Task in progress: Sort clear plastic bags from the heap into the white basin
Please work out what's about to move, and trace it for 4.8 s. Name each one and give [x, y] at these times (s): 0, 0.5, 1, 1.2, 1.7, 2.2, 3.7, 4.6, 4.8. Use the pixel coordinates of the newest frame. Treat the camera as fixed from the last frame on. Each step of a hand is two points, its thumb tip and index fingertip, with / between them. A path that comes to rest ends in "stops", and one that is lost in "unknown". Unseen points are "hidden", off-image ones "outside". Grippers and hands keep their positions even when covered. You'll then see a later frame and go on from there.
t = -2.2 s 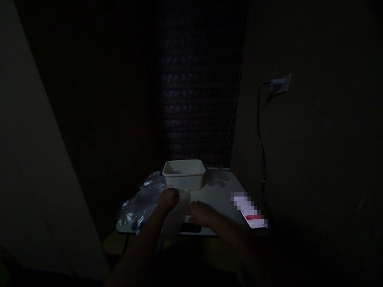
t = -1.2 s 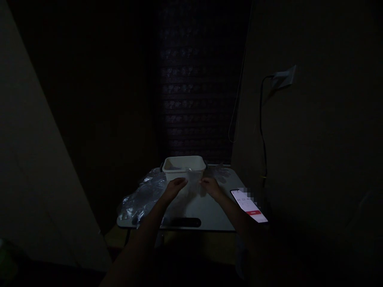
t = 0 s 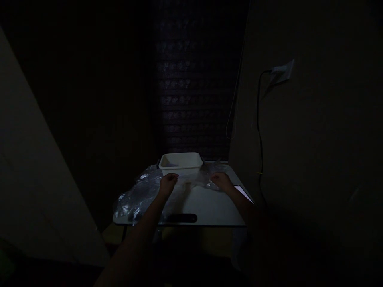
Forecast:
clear plastic bag: [191, 185] [200, 187] [197, 190] [196, 190] [198, 192] [200, 193] [202, 190] [209, 200] [207, 202]
left hand: [177, 178]/[178, 177] [191, 188]/[194, 173] [192, 179]/[196, 177] [186, 178]/[191, 174] [189, 177]/[188, 174] [182, 175]/[184, 174] [186, 178]/[186, 177] unknown
right hand: [211, 179]/[209, 180] [212, 177]/[211, 181] [204, 189]/[203, 173] [208, 180]/[205, 179] [205, 175]/[205, 178] [212, 175]/[210, 175] [215, 172]/[212, 174] [231, 208]/[222, 211] [229, 208]/[220, 209]

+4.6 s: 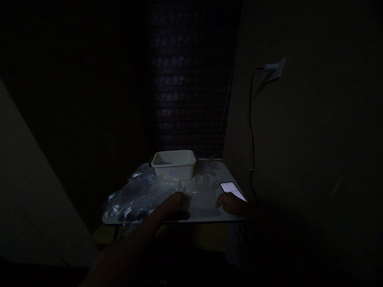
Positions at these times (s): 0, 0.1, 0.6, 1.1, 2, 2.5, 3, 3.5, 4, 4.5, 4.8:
clear plastic bag: [202, 197] [200, 199] [201, 199] [195, 199] [193, 199] [193, 199] [194, 199] [195, 197] [197, 197] stops
right hand: [224, 205]/[215, 208] [221, 204]/[212, 206] [215, 203]/[207, 203] [206, 200]/[197, 198] [196, 202]/[189, 202] [196, 200]/[190, 200] [196, 206]/[187, 206] [197, 212]/[188, 213] [197, 215]/[187, 215] [197, 223]/[191, 223] [205, 213]/[194, 213]

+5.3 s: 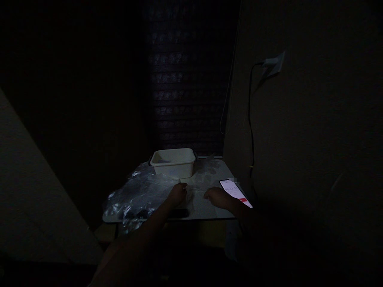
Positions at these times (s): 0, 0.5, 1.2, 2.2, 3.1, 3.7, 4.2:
left hand: [184, 190]/[188, 184] [193, 215]/[191, 200] [194, 229]/[193, 207] [191, 241]/[195, 215] [192, 237]/[197, 216] [212, 228]/[213, 212] [215, 207]/[210, 197]
right hand: [211, 199]/[204, 199] [204, 195]/[196, 190] [188, 196]/[186, 188] [188, 196]/[188, 187] [207, 181]/[205, 181] [218, 183]/[217, 183] [216, 181]/[212, 176]

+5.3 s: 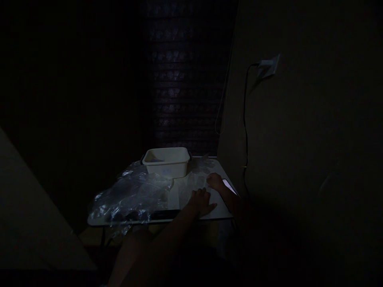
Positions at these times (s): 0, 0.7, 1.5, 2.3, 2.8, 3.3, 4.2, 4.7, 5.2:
left hand: [218, 206]/[210, 196] [212, 201]/[206, 191] [187, 193]/[185, 188] [199, 197]/[196, 188] [200, 198]/[196, 191] [200, 198]/[196, 191] [205, 201]/[203, 192] [194, 218]/[195, 193] [182, 221]/[191, 212]
right hand: [208, 180]/[206, 181] [207, 180]/[205, 181] [195, 184]/[195, 189] [212, 196]/[204, 192] [211, 194]/[205, 193] [216, 198]/[208, 198] [215, 197]/[209, 198] [215, 210]/[202, 198] [205, 226]/[197, 205]

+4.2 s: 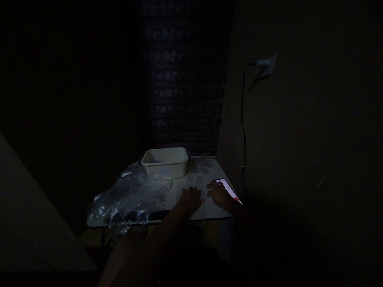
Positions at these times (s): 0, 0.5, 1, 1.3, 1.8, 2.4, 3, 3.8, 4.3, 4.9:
left hand: [203, 201]/[202, 192] [193, 218]/[194, 193] [180, 221]/[190, 212] [181, 218]/[187, 202] [183, 203]/[184, 200] [183, 197]/[184, 201] [185, 201]/[185, 202] [184, 202]/[182, 199] stops
right hand: [214, 196]/[208, 198] [214, 210]/[201, 198] [203, 226]/[196, 205] [200, 210]/[198, 211] [202, 201]/[200, 199] [205, 199]/[204, 200] [207, 202]/[208, 202] [208, 200]/[208, 200] [211, 204]/[209, 195] [212, 203]/[209, 195]

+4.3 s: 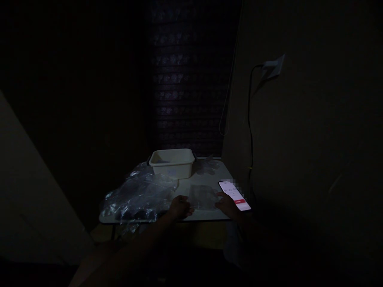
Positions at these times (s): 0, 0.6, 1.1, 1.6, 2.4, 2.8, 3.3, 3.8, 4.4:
left hand: [191, 202]/[187, 197] [190, 200]/[187, 197] [199, 205]/[199, 197] [203, 204]/[200, 193] [201, 199]/[199, 191] [202, 202]/[195, 191] [184, 191]/[185, 188] unknown
right hand: [217, 205]/[215, 196] [218, 204]/[216, 196] [218, 206]/[214, 196] [211, 199]/[205, 191] [203, 198]/[202, 189] [203, 199]/[204, 190] [205, 196]/[205, 187] [204, 200]/[203, 190] [204, 200]/[204, 190]

